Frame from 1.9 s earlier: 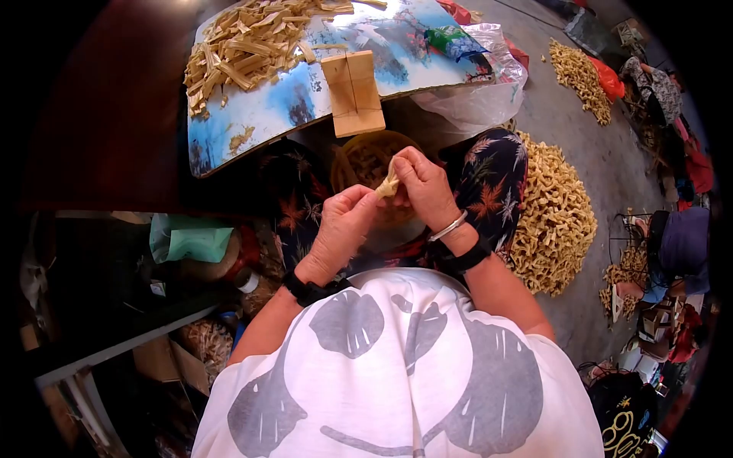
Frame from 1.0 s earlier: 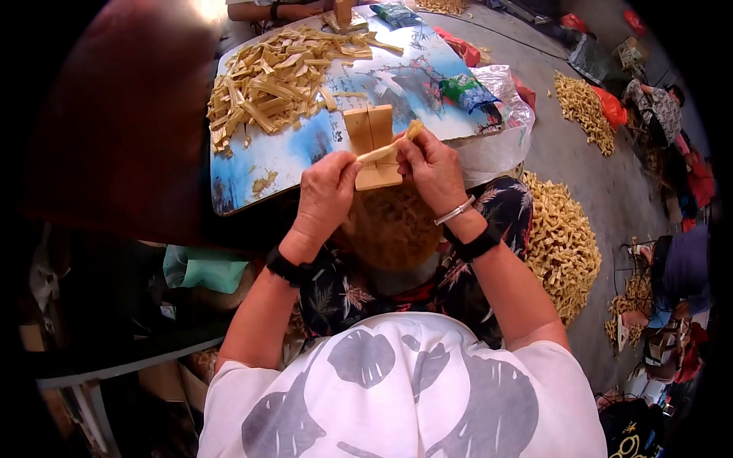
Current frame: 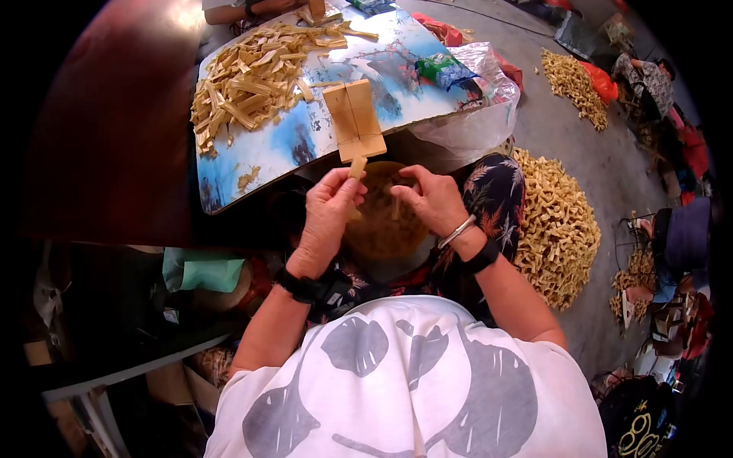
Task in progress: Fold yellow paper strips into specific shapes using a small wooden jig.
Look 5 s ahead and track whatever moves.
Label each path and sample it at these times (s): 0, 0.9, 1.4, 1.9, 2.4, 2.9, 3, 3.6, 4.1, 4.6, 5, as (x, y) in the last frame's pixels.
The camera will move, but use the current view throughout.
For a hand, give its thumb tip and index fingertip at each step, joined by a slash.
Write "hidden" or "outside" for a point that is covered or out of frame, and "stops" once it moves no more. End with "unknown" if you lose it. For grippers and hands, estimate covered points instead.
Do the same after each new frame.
long yellow paper strip: (356, 172) (386, 236) (386, 239) (378, 221) (380, 232) (374, 228) (373, 225) (376, 213) (387, 219) (366, 166) (348, 105)
left hand: (357, 179)/(365, 174) (370, 242)/(375, 234) (375, 230)/(380, 217) (367, 225)/(374, 214) (369, 224)/(370, 223) (358, 221)/(355, 218) (348, 218)/(345, 215) (367, 226)/(375, 219) (375, 235)/(378, 235) (350, 175)/(353, 182) (333, 107)/(333, 110)
right hand: (397, 188)/(406, 175) (389, 237)/(384, 229) (384, 219)/(384, 217) (382, 224)/(381, 218) (386, 217)/(385, 210) (389, 224)/(386, 214) (395, 224)/(393, 213) (373, 233)/(381, 209) (384, 211)/(389, 210) (380, 156)/(378, 158) (370, 97)/(373, 91)

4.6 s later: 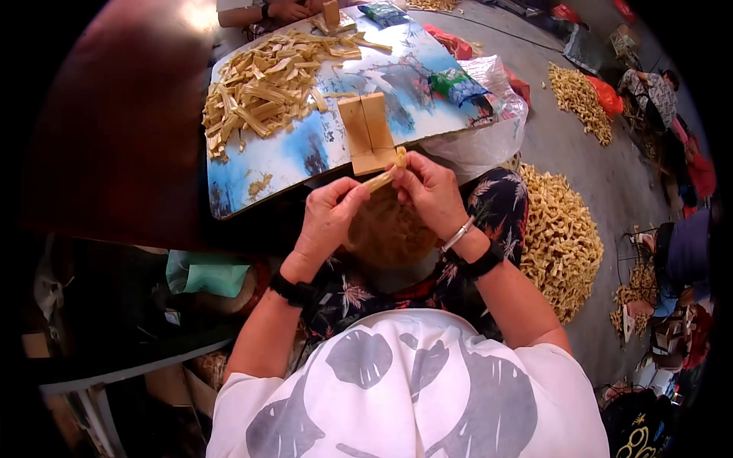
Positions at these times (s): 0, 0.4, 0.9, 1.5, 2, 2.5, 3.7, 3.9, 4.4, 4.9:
small wooden jig: (368, 133) (368, 133) (368, 133) (358, 133) (358, 148) (363, 129) stops
long yellow paper strip: (379, 180) (362, 117) (346, 130) (337, 147) (337, 171) (343, 167) (354, 183) (378, 202) (375, 246) (416, 239)
left hand: (363, 188)/(366, 195) (348, 118)/(347, 122) (342, 130)/(348, 141) (335, 149)/(340, 154) (336, 173)/(339, 180) (354, 171)/(344, 161) (347, 186)/(352, 186) (368, 211)/(373, 208) (361, 224)/(375, 227) (395, 248)/(402, 242)
right hand: (394, 171)/(391, 172) (385, 110)/(388, 105) (391, 121)/(392, 117) (396, 161)/(397, 172) (381, 176)/(372, 196) (384, 158)/(376, 177) (400, 171)/(401, 178) (369, 208)/(366, 194) (378, 260)/(377, 250) (426, 218)/(419, 222)

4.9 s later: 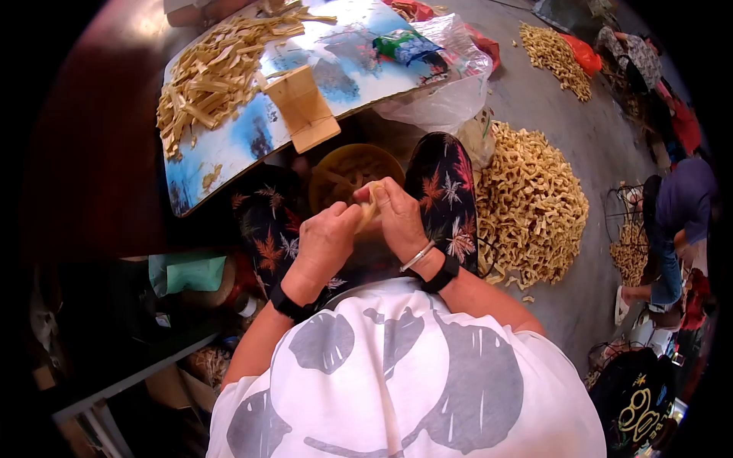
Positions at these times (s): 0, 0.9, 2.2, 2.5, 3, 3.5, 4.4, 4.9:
long yellow paper strip: (369, 208) (347, 221) (344, 212) (340, 218) (339, 220) (317, 180) (282, 103) (286, 154)
knotted yellow paper piece: hidden hidden hidden hidden hidden hidden (308, 88) (348, 137)
left hand: (349, 220)/(356, 213) (346, 209)/(346, 205) (340, 221)/(349, 217) (330, 223)/(329, 220) (332, 235)/(338, 232) (306, 184)/(314, 188) (280, 108)/(278, 105) (287, 162)/(298, 160)
right hand: (376, 185)/(371, 191) (351, 208)/(343, 215) (342, 200)/(339, 200) (336, 209)/(337, 215) (341, 214)/(343, 213) (323, 167)/(325, 172) (317, 90)/(321, 86) (353, 143)/(353, 138)

